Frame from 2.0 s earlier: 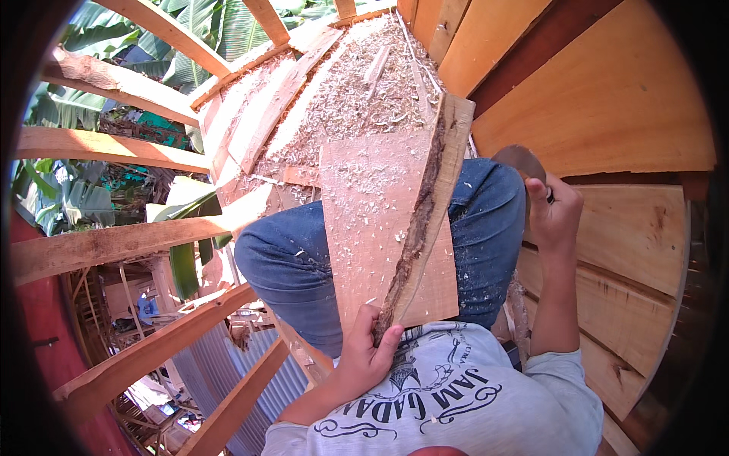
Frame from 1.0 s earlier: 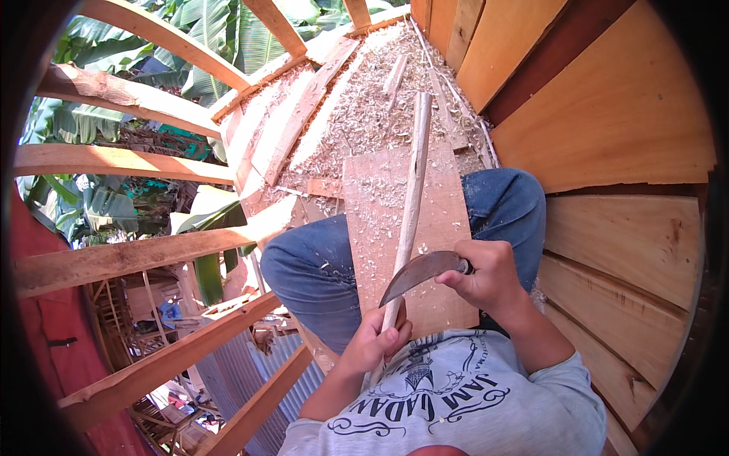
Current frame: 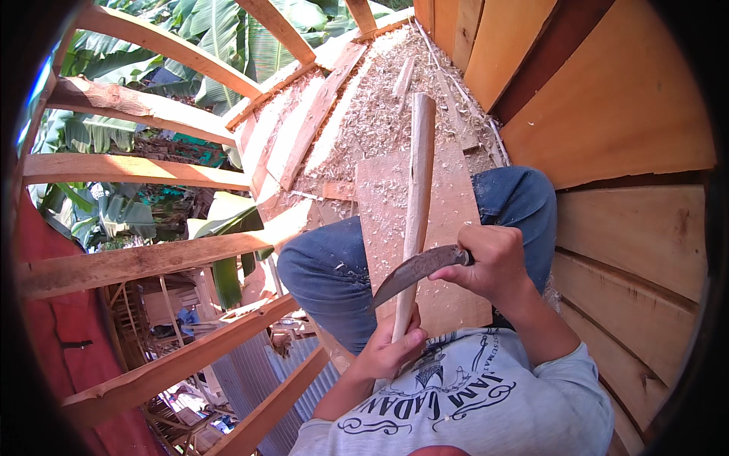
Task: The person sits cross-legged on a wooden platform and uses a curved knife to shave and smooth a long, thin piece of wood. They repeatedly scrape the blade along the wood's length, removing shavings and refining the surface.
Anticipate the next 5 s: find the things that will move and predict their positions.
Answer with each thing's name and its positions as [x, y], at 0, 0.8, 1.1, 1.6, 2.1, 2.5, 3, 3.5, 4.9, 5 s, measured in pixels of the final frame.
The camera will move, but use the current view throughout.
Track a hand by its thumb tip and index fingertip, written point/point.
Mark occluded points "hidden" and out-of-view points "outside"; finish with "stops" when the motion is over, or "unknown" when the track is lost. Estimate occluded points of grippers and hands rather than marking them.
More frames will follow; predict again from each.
long wooden strip with bark edge: [416, 228] [404, 212] [431, 228] [392, 216] [388, 210] [393, 209] [418, 220] [435, 229] [435, 236] [445, 233]
curved knife with dark handle: [424, 264] [421, 242] [482, 122] [408, 235] [418, 219] [408, 207] [495, 137] [463, 201] [464, 212] [426, 314]
left hand: [419, 332]/[407, 335] [417, 322]/[407, 328] [427, 330]/[418, 333] [410, 316]/[398, 322] [409, 311]/[398, 316] [412, 310]/[404, 311] [418, 330]/[410, 330] [429, 335]/[418, 336] [425, 338]/[417, 334] [426, 345]/[421, 336]
right hand: [427, 277]/[477, 254] [421, 256]/[473, 228] [480, 142]/[505, 161] [408, 251]/[455, 221] [425, 231]/[464, 219] [415, 205]/[461, 189] [489, 166]/[496, 187] [456, 230]/[486, 215] [459, 249]/[477, 240] [439, 312]/[465, 278]

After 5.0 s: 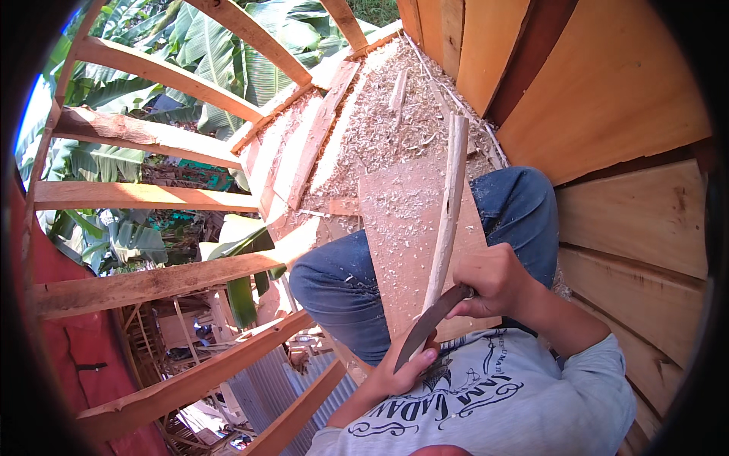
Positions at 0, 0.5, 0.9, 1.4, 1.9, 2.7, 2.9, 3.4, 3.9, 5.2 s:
long wooden strip with bark edge: [445, 239] [442, 236] [446, 231] [443, 230] [451, 221] [452, 207] [438, 205] [437, 203] [441, 208] [453, 215]
curved knife with dark handle: [432, 318] [439, 275] [446, 255] [432, 285] [430, 305] [463, 223] [444, 220] [440, 217] [437, 227] [462, 235]
left hand: [434, 348]/[429, 340] [429, 335]/[420, 327] [427, 328]/[417, 308] [423, 318]/[413, 306] [427, 316]/[417, 300] [413, 303]/[410, 293] [388, 287]/[388, 273] [400, 287]/[392, 268] [398, 290]/[391, 275] [428, 311]/[418, 301]
right hand: [443, 315]/[467, 280] [446, 289]/[473, 266] [454, 270]/[482, 248] [444, 288]/[470, 269] [443, 305]/[461, 282] [468, 251]/[480, 248] [473, 271]/[469, 259] [450, 259]/[453, 242] [446, 260]/[452, 245] [494, 267]/[492, 258]

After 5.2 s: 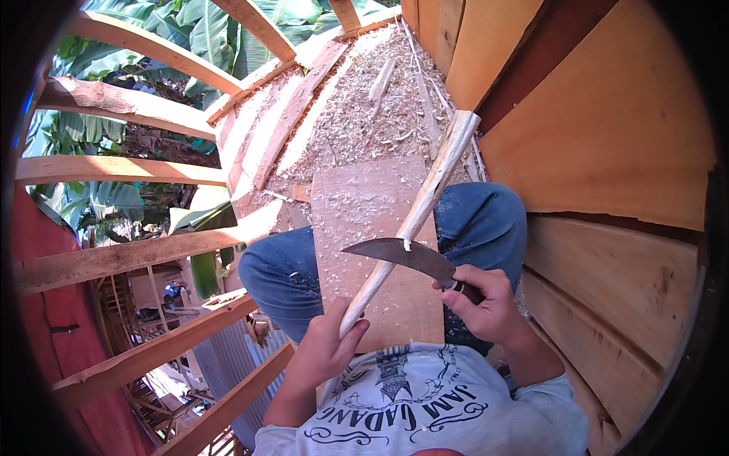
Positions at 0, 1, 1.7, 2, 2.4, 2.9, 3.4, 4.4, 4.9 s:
long wooden strip with bark edge: [410, 228] [420, 224] [436, 221] [436, 224] [448, 233] [436, 232] [429, 231] [439, 234] [433, 231]
curved knife with dark handle: [412, 255] [426, 250] [432, 245] [429, 246] [434, 258] [423, 262] [426, 253] [427, 247] [429, 234]
left hand: [366, 323]/[358, 311] [373, 324]/[364, 309] [378, 320]/[370, 303] [377, 321]/[368, 305] [375, 325]/[370, 309] [369, 321]/[364, 313] [366, 319]/[360, 304] [368, 319]/[364, 312] [368, 317]/[363, 304]
right hand: [440, 296]/[440, 285] [447, 297]/[448, 278] [444, 298]/[442, 283] [445, 294]/[446, 275] [446, 307]/[448, 313] [431, 310]/[435, 318] [433, 300]/[434, 309] [428, 280]/[437, 282] [433, 283]/[438, 292]

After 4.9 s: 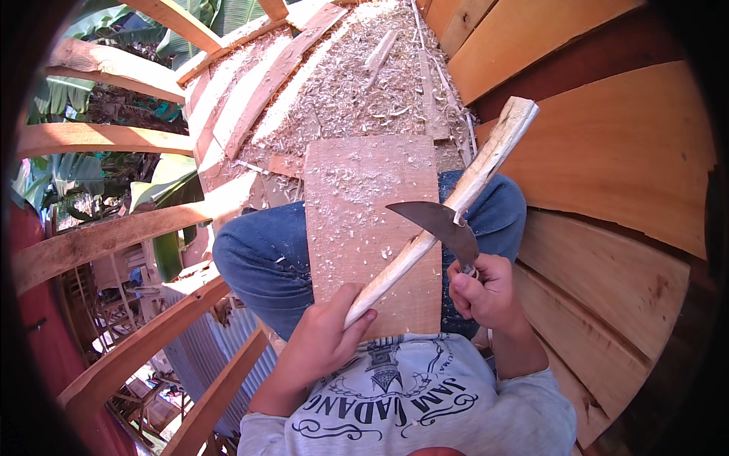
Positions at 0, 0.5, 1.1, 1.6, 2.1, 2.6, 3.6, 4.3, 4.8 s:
long wooden strip with bark edge: [444, 219] [443, 219] [415, 212] [434, 218] [437, 218] [434, 220] [447, 227] [440, 225] [406, 214]
curved knife with dark handle: [443, 223] [395, 283] [435, 226] [434, 226] [447, 218] [400, 268] [465, 216] [420, 273] [425, 230]
left hand: [373, 313]/[365, 298] [373, 312]/[364, 296] [362, 312]/[356, 297] [367, 315]/[360, 302] [367, 314]/[360, 295] [364, 313]/[358, 296] [369, 315]/[362, 300] [364, 313]/[356, 298] [349, 309]/[341, 293]
right hand: [448, 277]/[449, 285] [426, 301]/[432, 303] [439, 264]/[445, 260] [438, 274]/[444, 277] [453, 266]/[448, 276] [414, 308]/[426, 305] [452, 275]/[452, 281] [430, 316]/[432, 315] [438, 271]/[450, 265]

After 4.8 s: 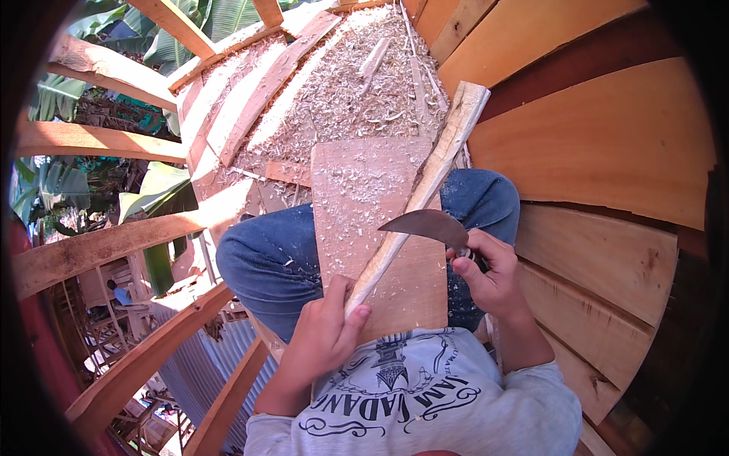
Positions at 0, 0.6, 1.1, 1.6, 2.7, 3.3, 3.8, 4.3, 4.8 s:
long wooden strip with bark edge: [415, 211] [444, 231] [431, 233] [414, 232] [427, 232] [434, 230] [438, 223] [437, 259] [438, 221]
curved knife with dark handle: [434, 225] [515, 174] [512, 165] [455, 208] [415, 268] [435, 256] [452, 229] [498, 186] [464, 194]
left hand: [364, 306]/[354, 291] [383, 329]/[371, 313] [376, 331]/[366, 319] [372, 326]/[362, 311] [386, 328]/[376, 313] [388, 328]/[370, 314] [400, 319]/[382, 306] [412, 322]/[392, 302] [403, 318]/[386, 305]
right hand: [450, 262]/[459, 256] [508, 202]/[516, 218] [504, 202]/[513, 220] [455, 236]/[487, 240] [438, 268]/[472, 263] [453, 257]/[488, 253] [453, 250]/[481, 245] [483, 221]/[478, 225] [456, 239]/[469, 234]

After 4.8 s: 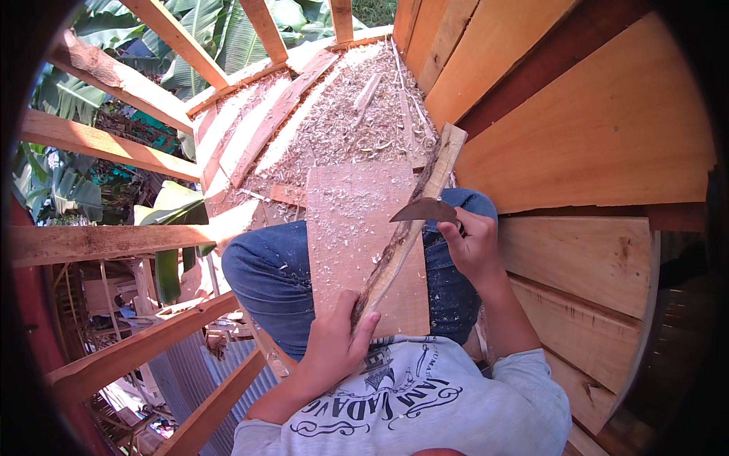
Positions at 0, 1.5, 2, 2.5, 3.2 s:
long wooden strip with bark edge: [408, 234] [372, 197] [406, 218] [395, 216] [369, 214]
curved knife with dark handle: [431, 210] [444, 190] [442, 189] [446, 194] [407, 216]
left hand: [376, 320]/[362, 308] [352, 290]/[345, 286] [391, 286]/[376, 277] [384, 296]/[372, 282] [349, 283]/[345, 286]
right hand: [422, 248]/[440, 246] [439, 223]/[439, 237] [430, 219]/[433, 228] [435, 223]/[437, 235] [412, 237]/[417, 247]

